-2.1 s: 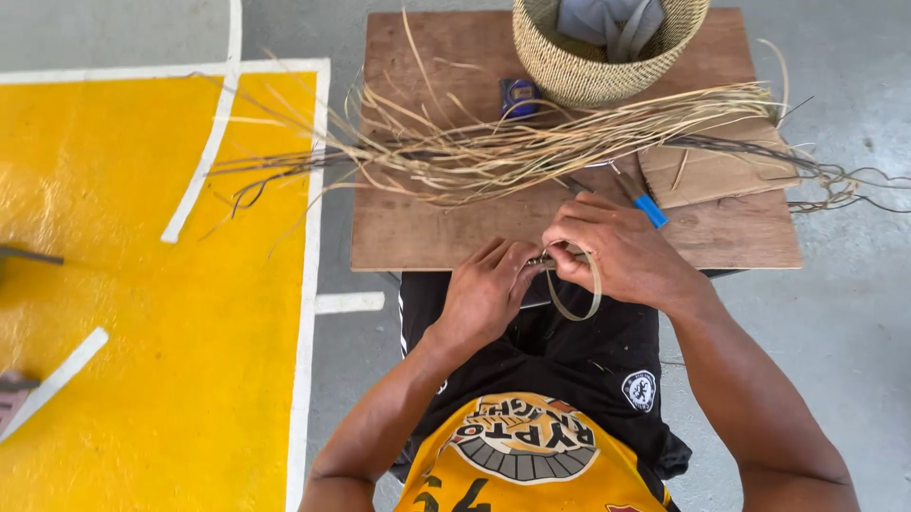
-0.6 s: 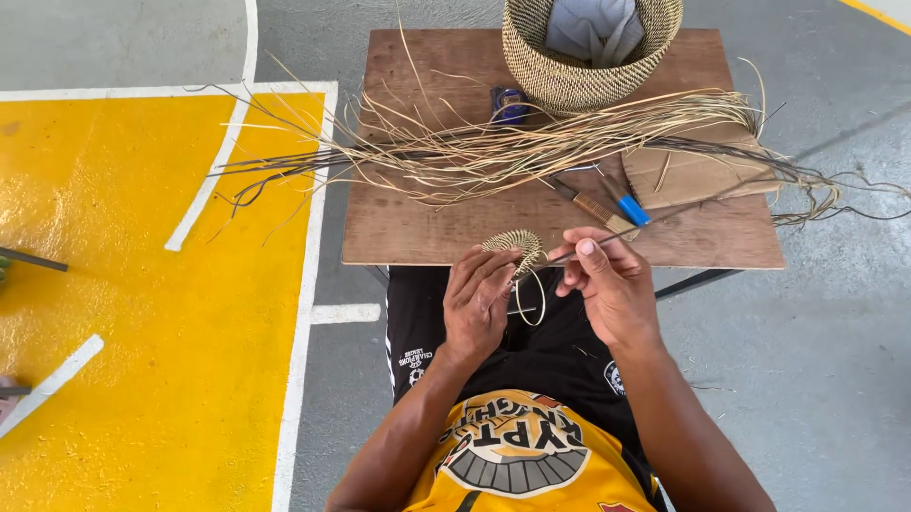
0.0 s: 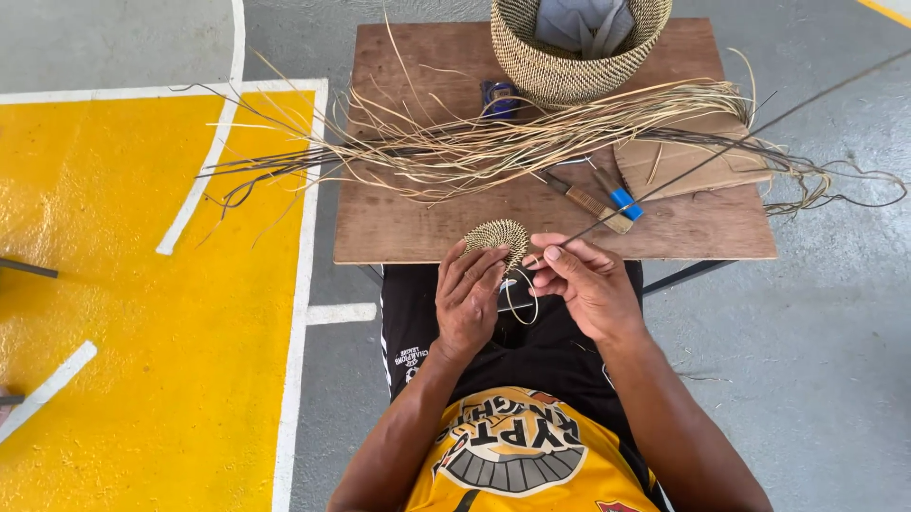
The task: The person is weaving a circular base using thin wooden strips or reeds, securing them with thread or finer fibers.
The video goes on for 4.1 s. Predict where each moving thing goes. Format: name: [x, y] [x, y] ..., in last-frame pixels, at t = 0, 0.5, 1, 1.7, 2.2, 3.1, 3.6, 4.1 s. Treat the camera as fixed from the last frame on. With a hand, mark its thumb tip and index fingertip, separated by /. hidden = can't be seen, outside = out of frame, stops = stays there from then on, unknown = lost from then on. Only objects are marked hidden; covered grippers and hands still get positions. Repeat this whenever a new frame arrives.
small round woven base: [497, 246] [497, 254] [500, 278] [509, 274] [516, 267] stops
pale weaving fiber: [524, 316] [517, 309] [520, 294] [530, 277] [530, 255] [548, 225] [539, 187] [555, 192]
long dark reed: [719, 154] [705, 157] [716, 172] [720, 157] [722, 147] [577, 213] [558, 224] hidden
left hand: [504, 275]/[505, 266] [498, 272]/[498, 259] [515, 280]/[512, 265] [517, 283]/[519, 267] [522, 277]/[523, 259] [514, 265]/[517, 238] [516, 264]/[516, 240] [521, 277]/[521, 247]
right hand: [558, 253]/[543, 239] [592, 234]/[575, 227] [515, 262]/[526, 249] [544, 247]/[531, 237] [547, 216]/[550, 206] [645, 267]/[621, 213] [554, 256]/[558, 223] [549, 242]/[549, 225]

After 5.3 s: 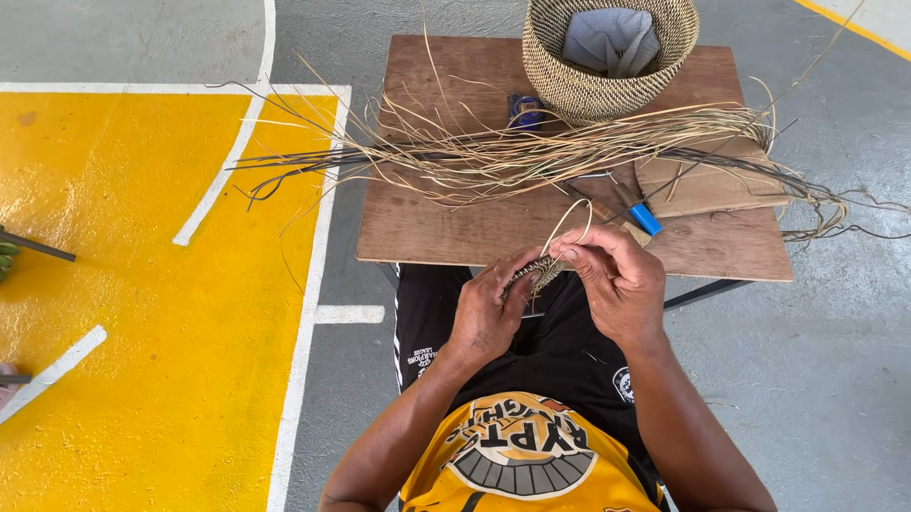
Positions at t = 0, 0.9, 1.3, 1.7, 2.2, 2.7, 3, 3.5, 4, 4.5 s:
pale weaving fiber: [578, 205] [562, 222] [563, 330] [555, 254] [537, 252] [559, 234] [530, 260] [556, 236] [551, 192] [553, 199]
long dark reed: hidden hidden [740, 189] [719, 201] [714, 220] [707, 171] [728, 143] [580, 243] [560, 236] [585, 220]
left hand: [535, 281]/[538, 250] [527, 283]/[527, 235] [532, 286]/[531, 266] [538, 287]/[537, 275] [530, 288]/[530, 275] [535, 289]/[534, 274] [529, 286]/[527, 272] [526, 287]/[524, 277] [523, 277]/[521, 255] [527, 279]/[526, 254]
right hand: [567, 254]/[572, 237] [552, 273]/[555, 261] [548, 267]/[547, 253] [567, 238]/[570, 229] [556, 269]/[559, 257] [566, 217]/[572, 222] [546, 234]/[572, 245] [583, 197]/[597, 209] [553, 263]/[562, 234] [547, 257]/[552, 244]

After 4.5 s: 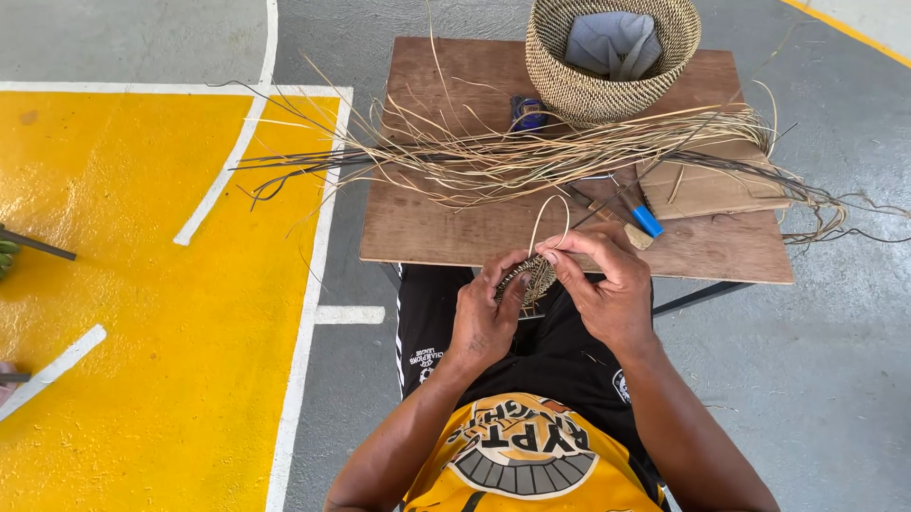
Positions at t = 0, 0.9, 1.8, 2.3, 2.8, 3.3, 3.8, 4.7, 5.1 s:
small round woven base: [527, 280] [524, 282] [515, 253] [501, 250] [506, 240] [512, 241] [518, 245] [533, 257] [532, 261]
pale weaving fiber: [552, 199] [546, 221] [555, 296] [522, 226] [510, 214] [536, 257] [535, 282] [552, 202] [549, 215]
long dark reed: [584, 220] [583, 225] [697, 189] [727, 215] [720, 126] [715, 181] [723, 170] [749, 130] [695, 134]
left hand: [527, 278]/[525, 254] [528, 279]/[528, 256] [512, 270]/[519, 255] [504, 242]/[502, 235] [507, 236]/[503, 229] [518, 244]/[521, 231] [517, 246]/[517, 236] [522, 258]/[522, 245] [523, 265]/[523, 253]
right hand: [547, 256]/[552, 243] [536, 271]/[541, 261] [558, 256]/[559, 241] [540, 240]/[543, 227] [526, 201]/[552, 221] [536, 231]/[537, 217] [534, 235]/[538, 228] [578, 161]/[582, 168] [551, 167]/[587, 191]

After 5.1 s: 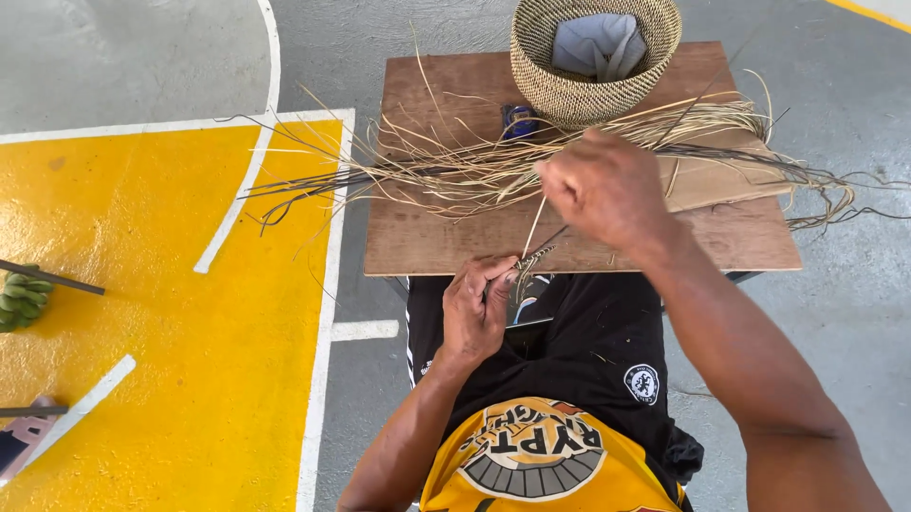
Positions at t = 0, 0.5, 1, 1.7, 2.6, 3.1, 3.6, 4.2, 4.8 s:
small round woven base: [521, 270] [522, 282] [522, 290] stops
pale weaving fiber: [535, 225] [530, 222] [527, 216] [523, 221] [527, 219] [520, 232] [514, 236] [546, 307] [533, 277]
long dark reed: [669, 135] [584, 237] hidden hidden hidden hidden hidden [689, 217] [719, 233]
left hand: [513, 275]/[511, 263] [508, 278]/[506, 268] [507, 269]/[507, 265] [510, 272]/[512, 267] [510, 275]/[511, 269] [508, 273]/[509, 268] [505, 275]/[506, 272] [516, 296]/[509, 285] [517, 300]/[512, 291]
right hand: [533, 178]/[570, 199] [537, 169]/[571, 184] [532, 264]/[537, 237] [521, 257]/[529, 249] [525, 256]/[530, 248] [516, 274]/[523, 265] [516, 275]/[520, 270] [533, 286]/[525, 275] [568, 255]/[565, 253]

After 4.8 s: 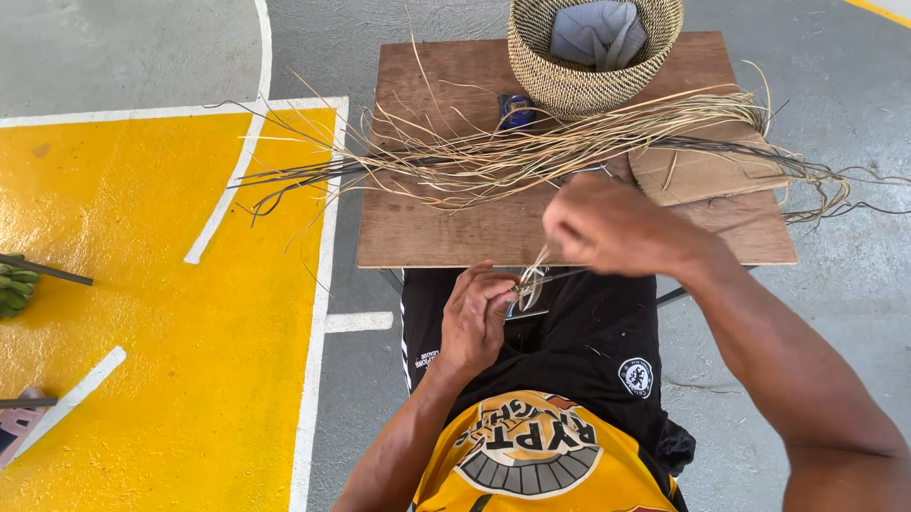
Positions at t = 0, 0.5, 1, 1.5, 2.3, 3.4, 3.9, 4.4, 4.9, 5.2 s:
small round woven base: [518, 289] [524, 276] [524, 289] [527, 278] [527, 269] [522, 287] [518, 290] [515, 292] [514, 296] [507, 286]
pale weaving fiber: [534, 270] [507, 257] [518, 267] [544, 230] [544, 215] [531, 211] [528, 225] [530, 242] [528, 257] [533, 311]
long dark reed: [726, 228] [710, 144] [702, 207] [578, 238] [565, 220] hidden hidden hidden hidden [669, 205]
left hand: [518, 294]/[513, 285] [505, 283]/[501, 271] [523, 288]/[516, 278] [530, 286]/[524, 273] [521, 275]/[515, 264] [515, 277]/[514, 252] [515, 280]/[513, 253] [514, 281]/[513, 256] [515, 288]/[514, 263] [506, 293]/[507, 272]
right hand: [569, 249]/[567, 247] [550, 263]/[541, 248] [555, 274]/[544, 262] [554, 204]/[558, 209] [577, 170]/[599, 191] [530, 253]/[531, 239] [523, 264]/[526, 249] [524, 273]/[527, 265] [524, 283]/[527, 273] [538, 271]/[532, 257]

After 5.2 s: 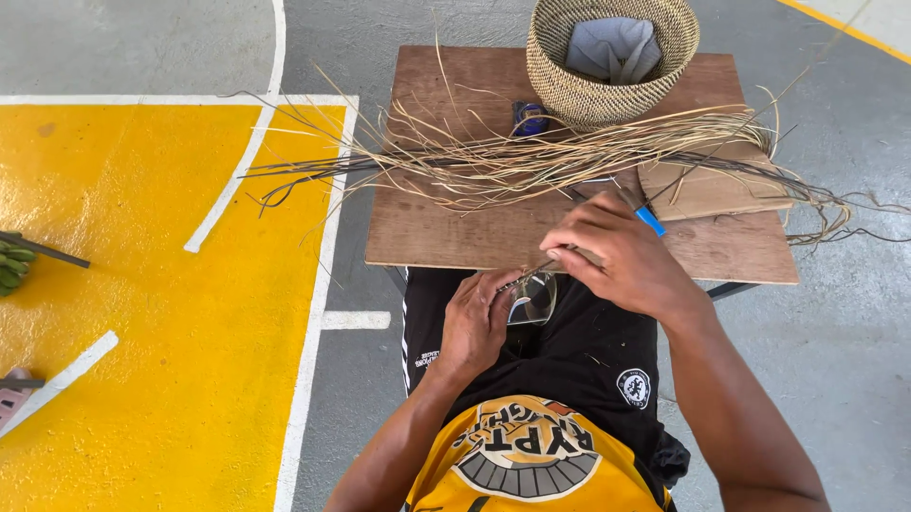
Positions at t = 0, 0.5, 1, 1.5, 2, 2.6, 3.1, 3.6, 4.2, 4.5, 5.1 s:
small round woven base: [515, 284] [518, 294] [528, 293] [517, 267] [532, 265] [563, 315] [559, 324] [542, 309] [512, 289] stops
pale weaving fiber: [541, 310] [540, 317] [528, 260] [526, 270] [533, 291] [533, 285] [531, 285] [527, 287] [522, 274] [524, 277] [528, 260]
long dark reed: [683, 212] [700, 221] [727, 192] [715, 254] [734, 182] [752, 155] [698, 197] [673, 214] [717, 190] [704, 193] [621, 222]
left hand: [514, 291]/[517, 271] [518, 297]/[523, 284] [519, 294]/[516, 276] [519, 292]/[515, 272] [524, 288]/[523, 270] [545, 310]/[544, 307] [539, 313]/[539, 314] [530, 312]/[531, 307] [515, 291]/[510, 275] stops
right hand: [548, 271]/[543, 257] [542, 263]/[551, 263] [553, 283]/[556, 265] [533, 289]/[547, 276] [599, 251]/[595, 229] [580, 274]/[572, 255] [592, 261]/[585, 245] [620, 244]/[613, 226] [527, 271]/[532, 257] [524, 268]/[525, 262] [529, 233]/[552, 242]

